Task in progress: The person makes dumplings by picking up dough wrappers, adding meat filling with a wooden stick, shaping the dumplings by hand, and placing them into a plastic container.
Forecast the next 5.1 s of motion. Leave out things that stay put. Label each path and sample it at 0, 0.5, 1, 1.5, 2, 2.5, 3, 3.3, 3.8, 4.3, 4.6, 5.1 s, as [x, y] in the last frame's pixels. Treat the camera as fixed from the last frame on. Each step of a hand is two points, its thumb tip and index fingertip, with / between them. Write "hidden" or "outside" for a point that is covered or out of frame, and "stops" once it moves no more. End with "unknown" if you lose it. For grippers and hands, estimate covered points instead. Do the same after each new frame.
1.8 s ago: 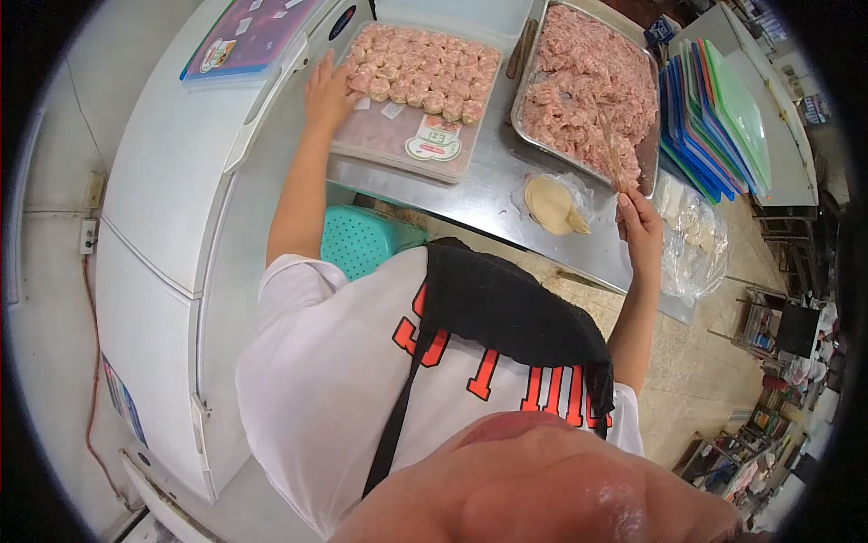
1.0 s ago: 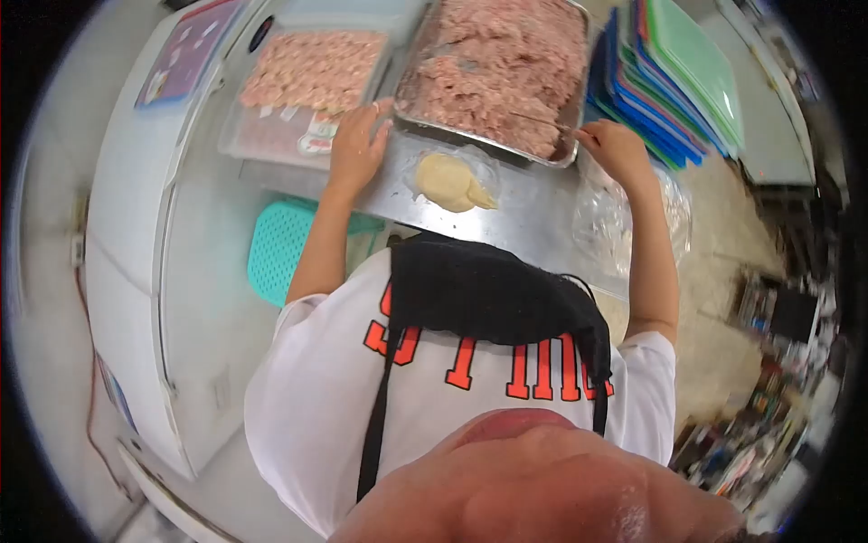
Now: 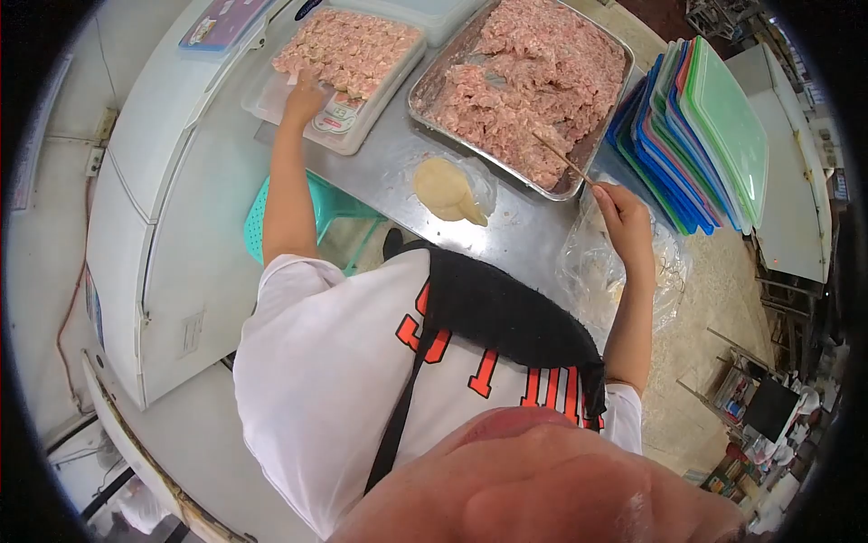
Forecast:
wooden filling stick: [566, 160] [579, 171] [562, 165] [549, 147] [528, 132] [515, 146] [496, 150] [521, 146] [489, 124] [460, 130] [480, 86] [509, 123]
round dough wrapper / dumpling: hidden hidden hidden hidden [462, 189] [460, 190] [449, 176] [446, 166] [441, 167] [423, 158] [435, 119] [465, 99]
left hand: [321, 85]/[320, 74] [337, 94]/[337, 87] [345, 83]/[334, 65] [441, 179]/[445, 165] [457, 195]/[459, 188] [453, 200]/[458, 190] [442, 172]/[448, 160] [451, 155]/[461, 146] [443, 156]/[453, 151] [418, 144]/[429, 145] [430, 94]/[449, 98] [435, 59]/[482, 65]
right hand: [597, 189]/[597, 185] [608, 201]/[607, 198] [597, 192]/[595, 189] [577, 163]/[587, 170] [552, 144]/[558, 149] [530, 150]/[535, 153] [511, 152]/[520, 156] [535, 146]/[545, 156] [498, 126]/[510, 136] [463, 126]/[479, 135] [494, 109]/[497, 128] [533, 157]/[538, 148]

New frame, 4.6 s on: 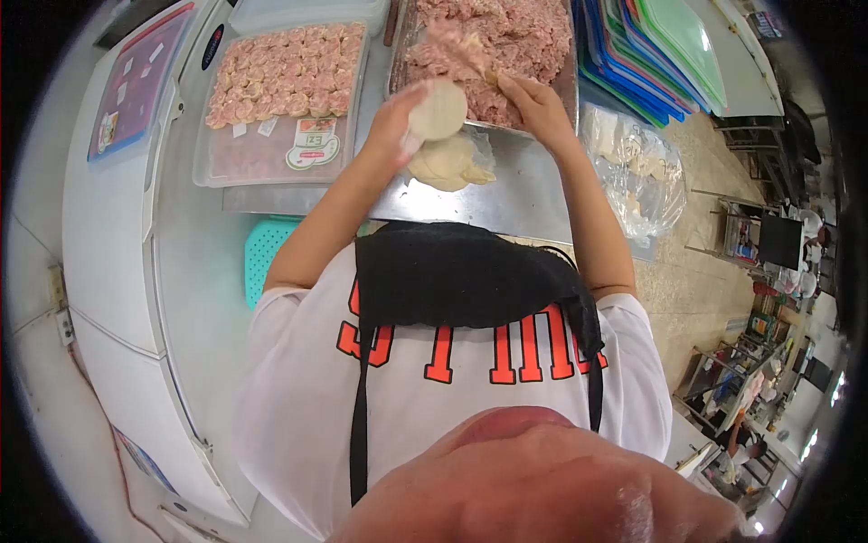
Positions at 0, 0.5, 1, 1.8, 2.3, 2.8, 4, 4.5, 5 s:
wooden filling stick: [471, 62] [519, 92] [543, 88] [523, 91] [536, 115] [543, 117] [467, 121] [507, 137] [519, 121]
round dough wrapper / dumpling: [438, 110] [455, 79] [469, 73] [484, 84] [509, 94] [474, 80] [312, 135] [333, 129] [339, 122]
left hand: [425, 85]/[441, 83] [413, 47]/[458, 40] [436, 36]/[466, 43] [514, 97]/[495, 80] [535, 117]/[526, 80] [499, 98]/[493, 53] [319, 147]/[311, 120] [337, 130]/[329, 80] [319, 117]/[319, 76]
right hand: [498, 81]/[500, 98] [554, 118]/[551, 107] [581, 108]/[573, 91] [569, 116]/[562, 98] [583, 136]/[572, 118] [575, 136]/[572, 125] [489, 168]/[491, 149] [527, 182]/[526, 165] [550, 126]/[561, 135]

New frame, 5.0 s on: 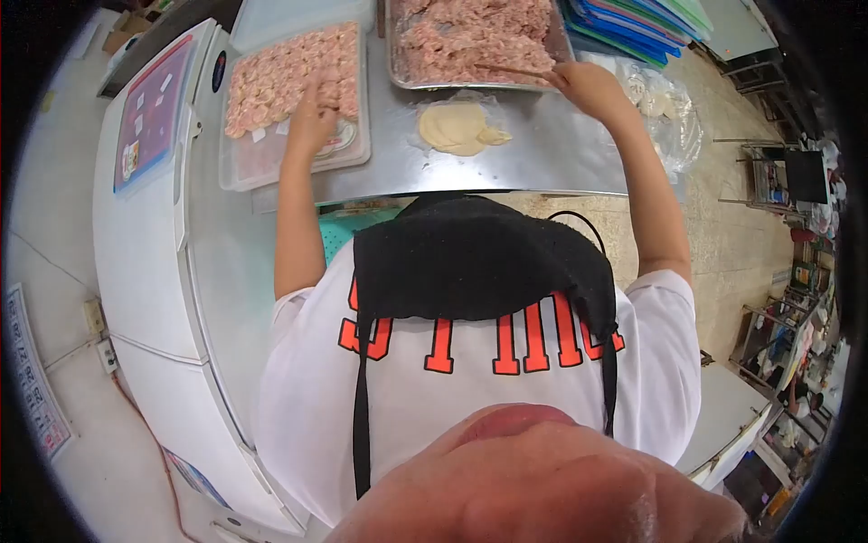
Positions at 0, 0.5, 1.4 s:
left hand: [331, 106]/[323, 69] [452, 113]/[451, 100] [448, 102]/[437, 100]
right hand: [546, 67]/[560, 77] [551, 51]/[556, 53] [535, 59]/[537, 61]

